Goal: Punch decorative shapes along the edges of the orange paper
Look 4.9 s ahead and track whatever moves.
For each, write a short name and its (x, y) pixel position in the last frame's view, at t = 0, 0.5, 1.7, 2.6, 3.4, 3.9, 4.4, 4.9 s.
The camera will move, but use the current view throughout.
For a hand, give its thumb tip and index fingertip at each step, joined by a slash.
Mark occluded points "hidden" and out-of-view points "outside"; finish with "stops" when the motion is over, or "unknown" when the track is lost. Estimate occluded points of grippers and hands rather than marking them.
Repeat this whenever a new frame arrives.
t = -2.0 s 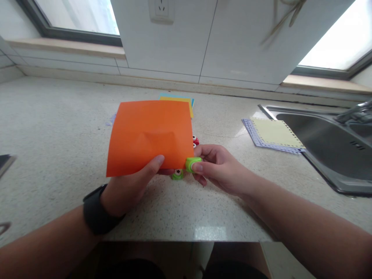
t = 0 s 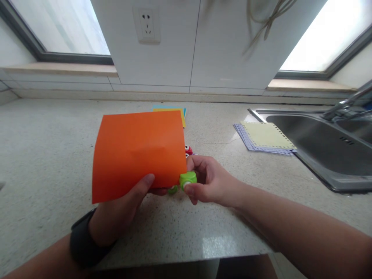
orange paper sheet: (141, 153) (139, 151) (166, 165) (146, 134) (133, 125) (133, 127) (137, 130) (129, 136)
green craft punch: (188, 181) (200, 151) (201, 152) (201, 151) (160, 223) (164, 219) stops
red craft punch: hidden (188, 173) (188, 173) (188, 173) (188, 173) (188, 173) (190, 168) (186, 182)
left hand: (152, 175)/(162, 185) (150, 171)/(157, 177) (150, 171)/(160, 161) (152, 158)/(154, 166) (139, 148)/(142, 154) (139, 148)/(141, 155) (146, 154)/(145, 159) (147, 157)/(149, 160)
right hand: (181, 199)/(188, 177) (198, 152)/(198, 152) (201, 136)/(198, 150) (205, 145)/(200, 140) (164, 244)/(151, 231) (165, 237)/(156, 222) (190, 168)/(189, 163) (189, 188)/(189, 180)

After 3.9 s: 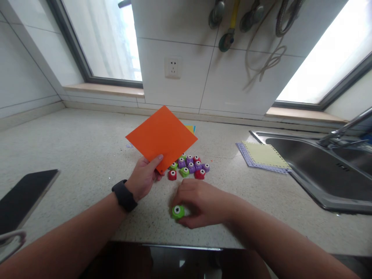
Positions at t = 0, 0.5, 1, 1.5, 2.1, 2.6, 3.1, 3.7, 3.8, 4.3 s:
orange paper sheet: (162, 139) (164, 141) (158, 145) (162, 150) (165, 156) (167, 157) (174, 149) (157, 143) (155, 144) (148, 162)
red craft punch: (200, 174) (200, 174) (196, 184) (194, 187) (194, 186) (197, 185) (199, 179) (207, 162) (209, 164) (203, 174)
left hand: (165, 154)/(164, 160) (169, 159)/(166, 163) (170, 161)/(169, 164) (171, 163)/(171, 169) (172, 165)/(169, 177) (174, 167)/(169, 178) (174, 168)/(168, 180) (173, 169)/(171, 179) (172, 169)/(171, 180) (171, 173)/(169, 182)
right hand: (180, 222)/(174, 211) (199, 173)/(199, 170) (199, 189)/(198, 183) (201, 192)/(190, 188) (202, 185)/(199, 179) (197, 192)/(195, 187) (200, 189)/(198, 173) (198, 174)/(208, 158) (198, 177)/(211, 162) (191, 187)/(206, 174)

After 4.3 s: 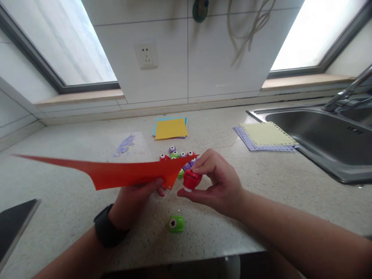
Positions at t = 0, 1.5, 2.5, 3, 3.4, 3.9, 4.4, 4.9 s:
orange paper sheet: (131, 173) hidden (152, 154) (154, 153) (156, 158) (160, 168) stops
red craft punch: (192, 179) (184, 174) (175, 178) (173, 181) (174, 181) (176, 181) (175, 184) (174, 185)
right hand: (180, 196)/(196, 178) (176, 191)/(183, 170) (171, 180)/(172, 178) (169, 183)/(169, 183) (171, 180)/(170, 179) (172, 181)/(173, 184) (171, 185)/(173, 188) (171, 185)/(173, 189)

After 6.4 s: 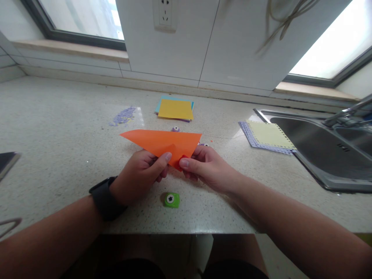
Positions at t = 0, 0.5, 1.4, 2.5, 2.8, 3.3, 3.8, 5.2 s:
orange paper sheet: (166, 144) (167, 145) (166, 145) (165, 144) (163, 144) (162, 144) (166, 143) (178, 128)
red craft punch: (181, 164) (182, 164) (182, 165) (182, 164) (188, 162) (199, 153) (194, 173) (191, 175)
left hand: (170, 155)/(162, 177) (170, 156)/(162, 177) (170, 157)/(162, 178) (170, 156)/(162, 178) (168, 154)/(161, 176) (166, 152)/(160, 177) (166, 152)/(167, 170) (174, 158)/(166, 176)
right hand: (177, 163)/(178, 167) (177, 164)/(174, 168) (177, 164)/(176, 165) (177, 166)/(177, 169) (184, 160)/(187, 165) (197, 149)/(201, 158) (188, 182)/(187, 177) (200, 143)/(198, 137)

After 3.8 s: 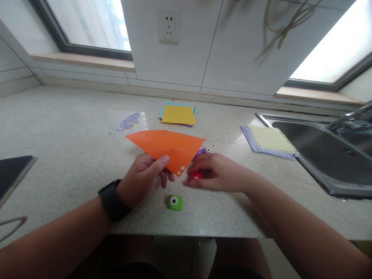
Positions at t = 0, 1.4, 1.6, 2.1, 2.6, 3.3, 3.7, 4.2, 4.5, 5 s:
orange paper sheet: (170, 148) (181, 134) (177, 137) (145, 116) stops
left hand: (170, 157)/(171, 173) (177, 162)/(170, 179) (178, 162)/(170, 180) (157, 140)/(160, 162) (152, 138)/(156, 159) (154, 138)/(157, 161) stops
right hand: (191, 185)/(190, 181) (202, 148)/(200, 143) (203, 147)/(199, 140) (217, 135)/(212, 129) (205, 155)/(203, 150) (207, 150)/(205, 146) (209, 151)/(207, 147) (207, 151)/(205, 147) (203, 150)/(202, 145) (195, 155)/(194, 146)

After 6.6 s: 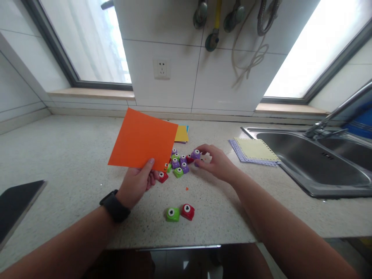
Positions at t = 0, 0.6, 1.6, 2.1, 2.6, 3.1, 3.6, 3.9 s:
orange paper sheet: (144, 142) (153, 149) (154, 148) (154, 148) (159, 146) stops
purple craft punch: (196, 155) (198, 149) (195, 157) (186, 165) (181, 172) (178, 173) stops
left hand: (153, 158)/(157, 178) (164, 166)/(164, 188) (163, 170)/(163, 189) (163, 169)/(164, 189) (164, 168)/(165, 188) (165, 168)/(167, 186) stops
right hand: (195, 161)/(195, 155) (202, 149)/(199, 145) (195, 160)/(194, 154) (184, 168)/(183, 163) (179, 173)/(179, 173) (177, 173)/(178, 175) stops

